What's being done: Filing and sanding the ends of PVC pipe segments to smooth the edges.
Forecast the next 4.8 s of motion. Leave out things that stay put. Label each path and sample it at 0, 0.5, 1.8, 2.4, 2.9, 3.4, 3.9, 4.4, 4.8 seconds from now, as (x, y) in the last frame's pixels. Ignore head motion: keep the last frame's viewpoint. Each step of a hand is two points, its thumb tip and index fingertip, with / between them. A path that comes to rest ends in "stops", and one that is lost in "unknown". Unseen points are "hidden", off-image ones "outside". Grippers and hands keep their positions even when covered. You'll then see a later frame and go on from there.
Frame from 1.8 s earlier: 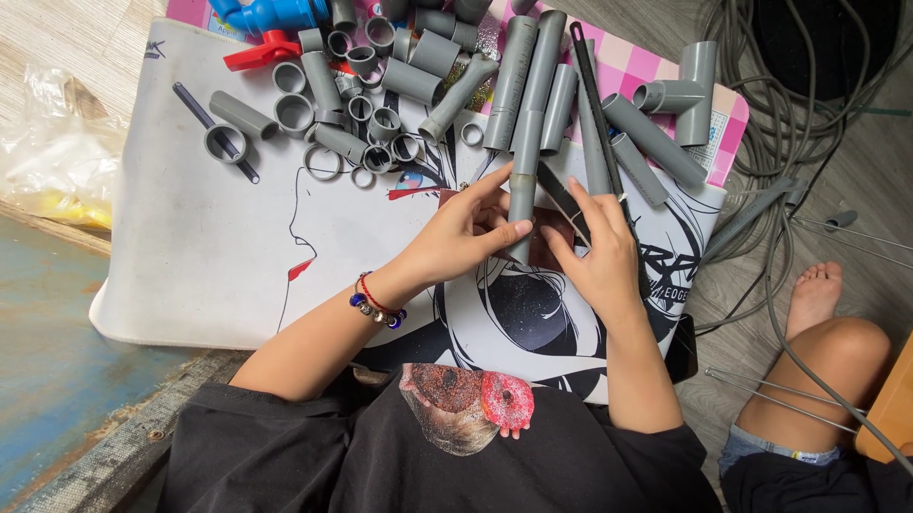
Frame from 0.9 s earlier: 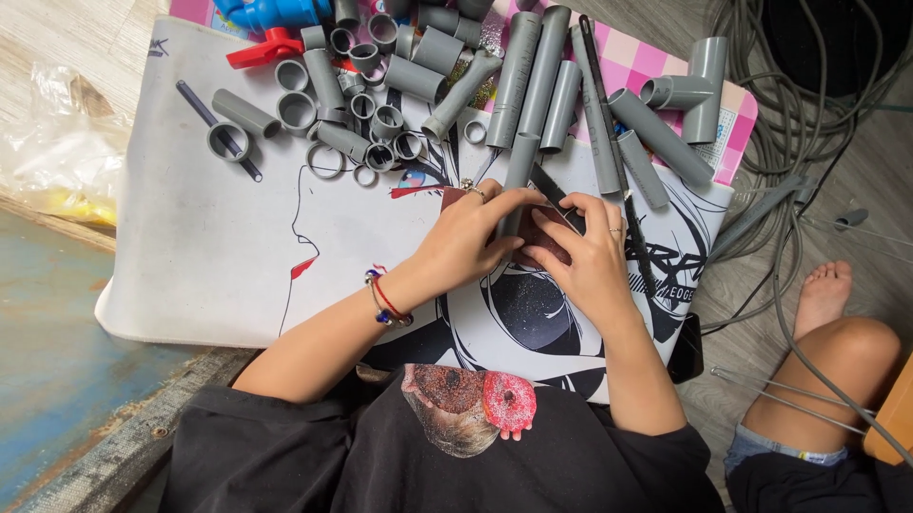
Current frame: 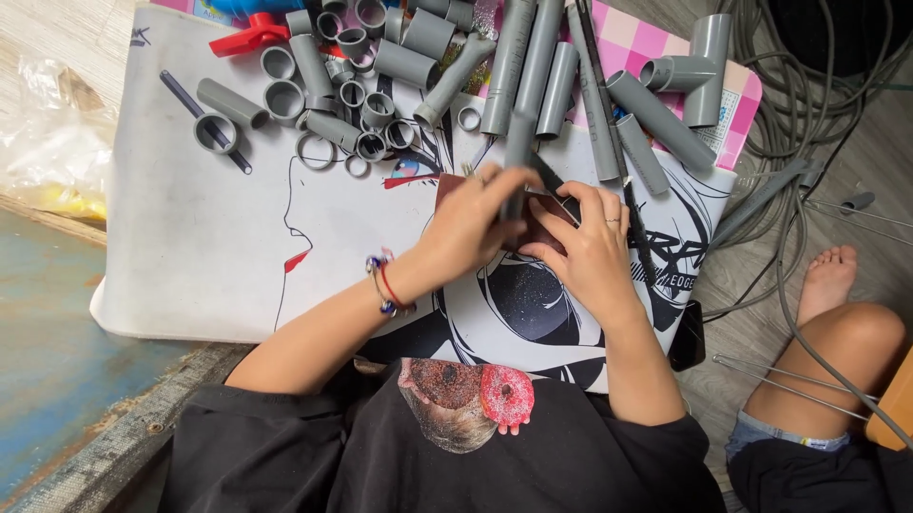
grey PVC pipe with socket joint: (516, 164) (507, 131) (503, 141) (537, 176) (527, 154) (476, 117) (462, 113) (532, 187) (524, 179)
left hand: (516, 215)/(537, 170) (512, 196)/(535, 153) (501, 204)/(523, 162) (518, 224)/(543, 191) (515, 217)/(538, 176) (491, 187)/(513, 146) (490, 170)/(488, 108) (524, 237)/(559, 191) (521, 230)/(552, 169)
right hand: (520, 248)/(530, 205) (517, 250)/(529, 205) (516, 248)/(528, 206) (515, 248)/(528, 206) (516, 246)/(535, 211) (515, 248)/(530, 205) (513, 249)/(529, 205) (506, 282)/(535, 246) (544, 233)/(541, 231)

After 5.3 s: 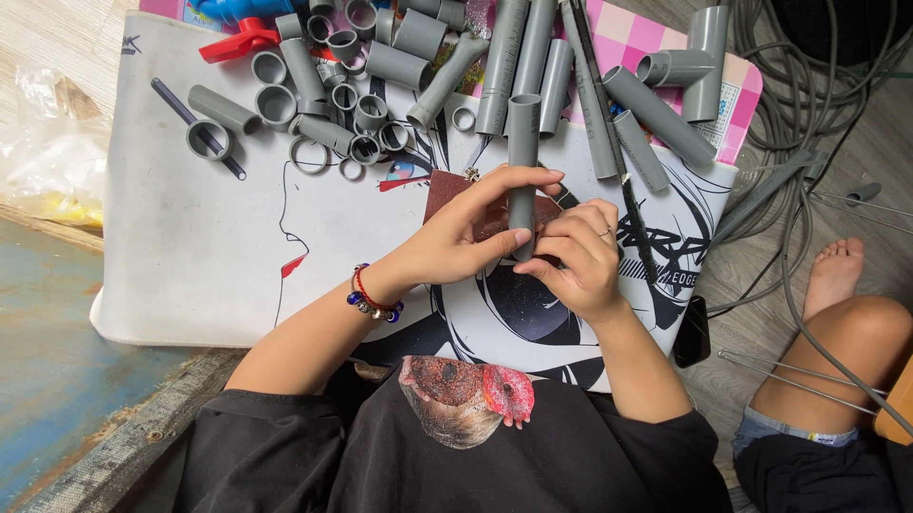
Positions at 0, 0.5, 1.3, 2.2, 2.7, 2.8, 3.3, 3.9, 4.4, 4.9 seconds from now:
grey PVC pipe with socket joint: (522, 177) (524, 177) (535, 180) (491, 157) (464, 150) (463, 150) (485, 176) (520, 226) (529, 249) (497, 227)
left hand: (528, 229)/(556, 169) (531, 229)/(557, 167) (527, 244)/(535, 142) (520, 206)/(492, 132) (508, 187)/(461, 128) (507, 185)/(458, 127) (521, 204)/(483, 150) (524, 260)/(526, 210) (543, 275)/(555, 223) (515, 235)/(526, 181)
right hand: (511, 265)/(531, 250) (512, 267)/(532, 243) (523, 266)/(538, 249) (517, 255)/(549, 191) (510, 268)/(537, 197) (510, 271)/(533, 199) (540, 249)/(569, 203) (588, 218)/(592, 188) (585, 207)/(586, 194) (533, 227)/(539, 219)

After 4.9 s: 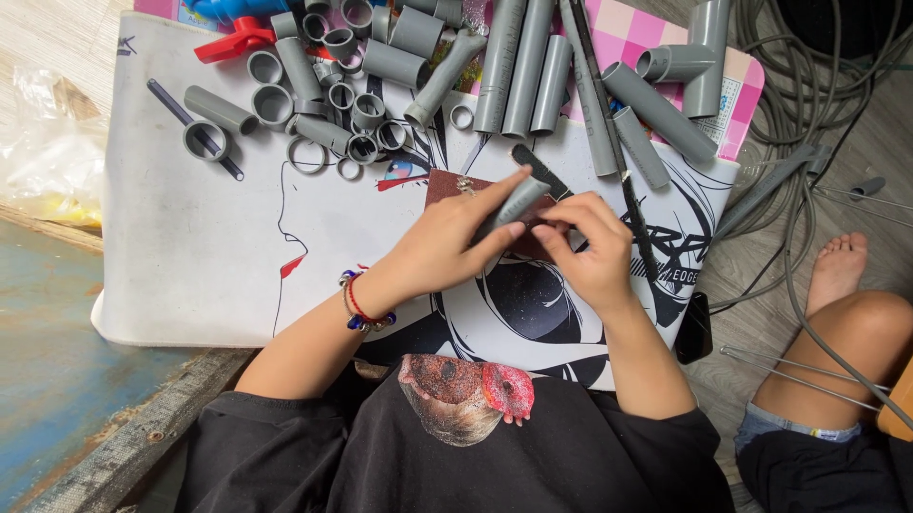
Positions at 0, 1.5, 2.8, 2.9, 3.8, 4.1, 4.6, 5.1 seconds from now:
grey PVC pipe with socket joint: (496, 225) (460, 224) (455, 229) (458, 225) (451, 228) (487, 224) (511, 263) (509, 272)
left hand: (515, 233)/(526, 179) (458, 223)/(485, 182) (469, 224)/(482, 189) (476, 222)/(483, 189) (458, 227)/(484, 186) (509, 224)/(510, 197) (524, 259)/(528, 251) (529, 272)/(533, 254)
right hand: (533, 225)/(540, 217) (513, 250)/(507, 214) (511, 251)/(505, 215) (510, 251)/(502, 216) (510, 250)/(499, 215) (510, 251)/(507, 221) (547, 256)/(526, 217) (596, 209)/(578, 202)

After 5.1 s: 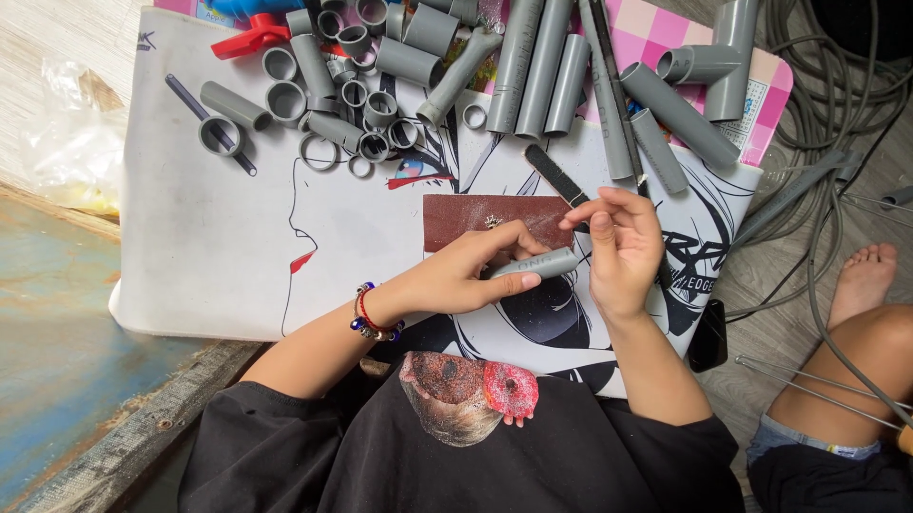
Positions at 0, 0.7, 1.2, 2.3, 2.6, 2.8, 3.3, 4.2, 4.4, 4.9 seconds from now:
grey PVC pipe with socket joint: (514, 275) (509, 246) (514, 247) (507, 247) (506, 247) (506, 247) (407, 264) (429, 270) (475, 226) (470, 229)
left hand: (534, 275)/(539, 257) (531, 254)/(526, 222) (533, 255)/(525, 225) (532, 254)/(525, 226) (532, 254)/(525, 226) (530, 251)/(531, 215) (423, 257)/(436, 232) (448, 266)/(468, 236) (488, 222)/(506, 196) (499, 223)/(508, 202)
right hand: (603, 213)/(586, 205) (547, 234)/(548, 207) (562, 234)/(565, 230) (556, 229)/(571, 217) (557, 228)/(563, 217) (560, 229)/(566, 223) (508, 246)/(509, 221) (511, 250)/(508, 220) (511, 250)/(514, 226) (514, 248)/(519, 217)

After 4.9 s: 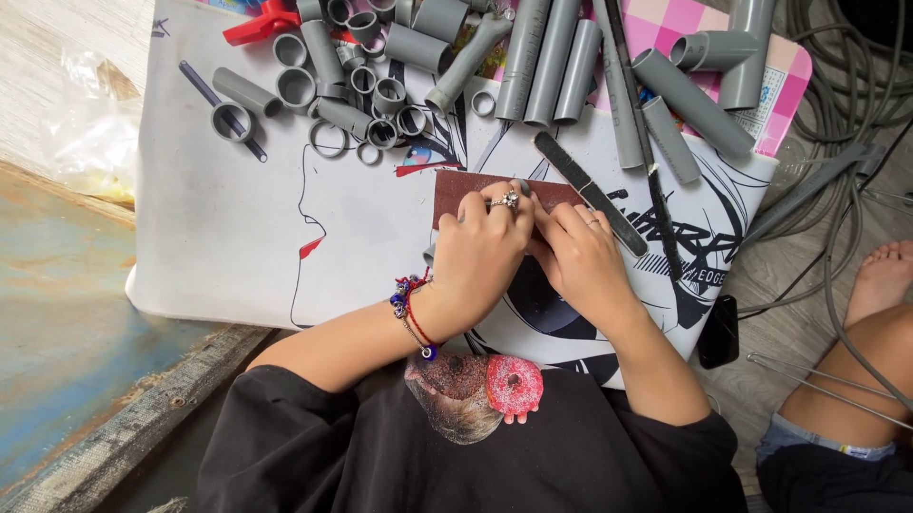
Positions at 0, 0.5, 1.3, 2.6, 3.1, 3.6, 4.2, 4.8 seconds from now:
grey PVC pipe with socket joint: (478, 221) (474, 220) (473, 232) (468, 243) (479, 224) (484, 212) (529, 244) (542, 255)
reddish-brown sandpaper sheet: (508, 208) (505, 206) (505, 206) (508, 203) (509, 200) (508, 198) (523, 192) (523, 192)
left hand: (508, 216)/(517, 195) (503, 215)/(517, 195) (496, 229)/(514, 203) (502, 226)/(509, 206) (504, 217)/(516, 195) (505, 208)/(520, 184) (545, 241)/(551, 228) (551, 250)/(555, 244)
right hand: (522, 241)/(528, 210) (523, 242)/(536, 197) (518, 244)/(535, 198) (522, 239)/(543, 189) (522, 236)/(544, 188) (518, 239)/(545, 189) (554, 256)/(558, 188) (609, 197)/(591, 188)

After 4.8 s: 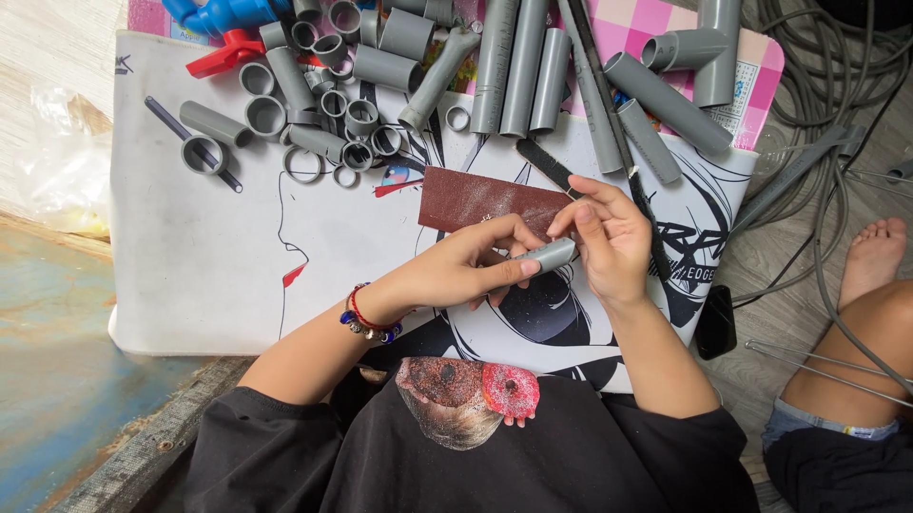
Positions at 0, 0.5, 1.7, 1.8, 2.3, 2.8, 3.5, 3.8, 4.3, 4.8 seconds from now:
grey PVC pipe with socket joint: (522, 266) (515, 249) (506, 241) (506, 243) (509, 248) (501, 244) (502, 237) stops
left hand: (529, 263)/(534, 256) (525, 249)/(527, 238) (523, 243)/(522, 221) (526, 245)/(522, 220) (532, 259)/(523, 226) (522, 253)/(520, 234) (515, 232)/(513, 228) (516, 227)/(520, 229) (513, 232)/(521, 222) (517, 239)/(522, 227)
right hand: (585, 204)/(567, 195) (569, 239)/(558, 223) (579, 204)/(587, 194) (582, 207)/(594, 210) (547, 238)/(553, 233) (602, 205)/(613, 197) (547, 250)/(548, 228) (533, 242)/(540, 242) (537, 231)/(545, 228) (535, 238)/(562, 223)

